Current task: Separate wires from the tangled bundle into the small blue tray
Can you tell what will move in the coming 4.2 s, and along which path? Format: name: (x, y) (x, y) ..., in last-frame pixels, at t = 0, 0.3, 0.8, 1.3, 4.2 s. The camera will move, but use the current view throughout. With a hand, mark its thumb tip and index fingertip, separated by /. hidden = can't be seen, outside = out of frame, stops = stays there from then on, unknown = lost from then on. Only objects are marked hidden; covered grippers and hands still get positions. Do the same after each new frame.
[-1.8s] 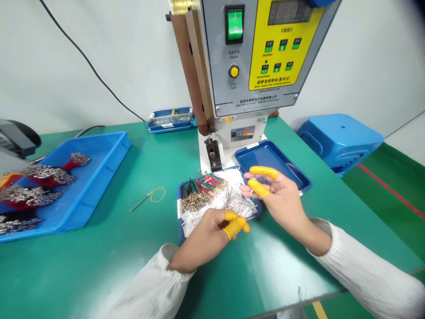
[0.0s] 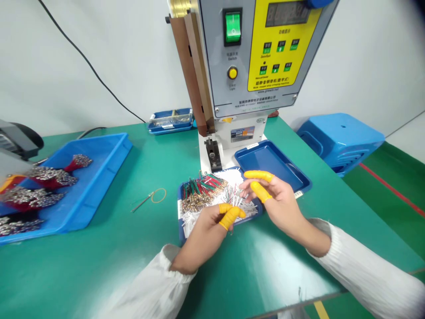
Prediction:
left hand: (238, 212)/(236, 228) (238, 212)/(235, 229) (246, 220)/(247, 224) (234, 225)/(238, 232) (245, 231)/(249, 236)
right hand: (251, 184)/(246, 177) (241, 193)/(239, 189) (237, 200)/(239, 204) (237, 205)/(240, 207) (269, 188)/(266, 191)

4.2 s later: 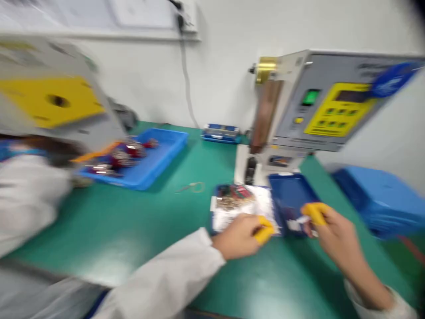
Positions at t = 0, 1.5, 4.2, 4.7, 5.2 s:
left hand: (275, 239)/(278, 246) (269, 242)/(269, 250) (270, 242)/(276, 240) (270, 241)/(273, 238) (274, 240)/(273, 237)

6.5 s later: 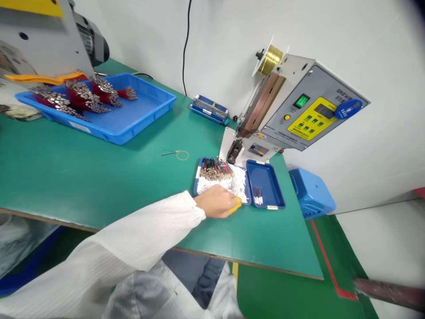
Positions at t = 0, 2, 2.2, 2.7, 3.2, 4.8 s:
bunch of thin white-sleeved wires: hidden hidden hidden (213, 166) (235, 180) (239, 184)
left hand: (235, 206)/(232, 204) (193, 137)/(189, 133) (197, 135)/(193, 132) (211, 156)/(215, 154) (235, 190)/(231, 197) (239, 193)/(224, 204)

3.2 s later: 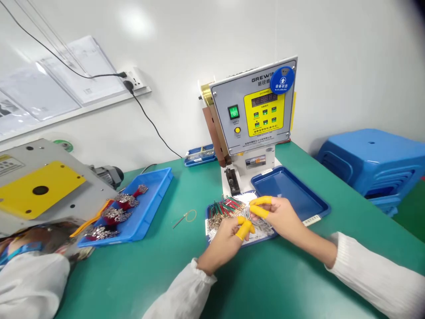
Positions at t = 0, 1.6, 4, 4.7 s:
left hand: (249, 227)/(250, 238) (250, 232)/(245, 253) (258, 242)/(255, 245) (240, 209)/(245, 220)
right hand: (250, 210)/(249, 207) (266, 245)/(266, 250) (265, 217)/(254, 222) (261, 216)/(249, 205)

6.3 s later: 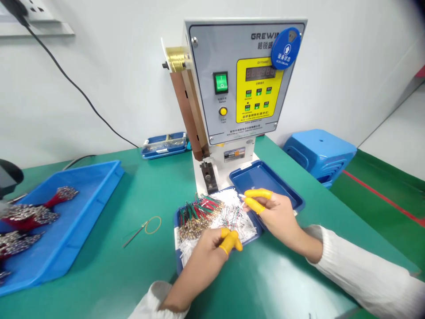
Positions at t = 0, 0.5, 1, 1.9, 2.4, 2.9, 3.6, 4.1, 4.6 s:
short wire with white sleeve: (242, 197) (243, 194) (242, 201) (245, 204) stops
left hand: (234, 241)/(240, 255) (234, 240)/(240, 252) (235, 240)/(240, 253) (222, 248)/(223, 254) (221, 246)/(221, 254) (221, 247)/(222, 254) (222, 247)/(222, 255) stops
right hand: (246, 201)/(246, 196) (247, 200)/(247, 194) (244, 206)/(244, 199) (247, 202)/(243, 202) (246, 204)/(244, 205) (248, 203)/(245, 203) (247, 205)/(243, 204) (248, 204)/(245, 203) (244, 210)/(239, 206)

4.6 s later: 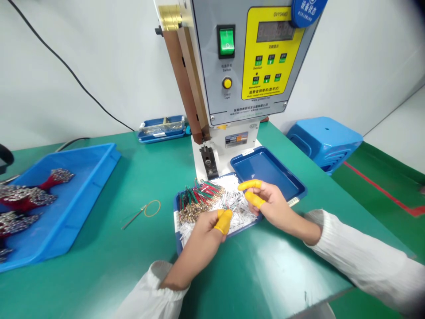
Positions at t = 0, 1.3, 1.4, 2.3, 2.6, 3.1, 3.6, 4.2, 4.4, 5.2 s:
left hand: (222, 233)/(222, 239) (229, 219)/(229, 232) (229, 218)/(230, 231) (223, 226)/(227, 231) (222, 227)/(227, 232) (224, 230)/(229, 236) (224, 231)/(231, 237) stops
right hand: (245, 196)/(240, 192) (244, 196)/(237, 185) (245, 195)/(239, 183) (248, 199)/(245, 194) (245, 197)/(245, 196) (250, 190)/(250, 191) stops

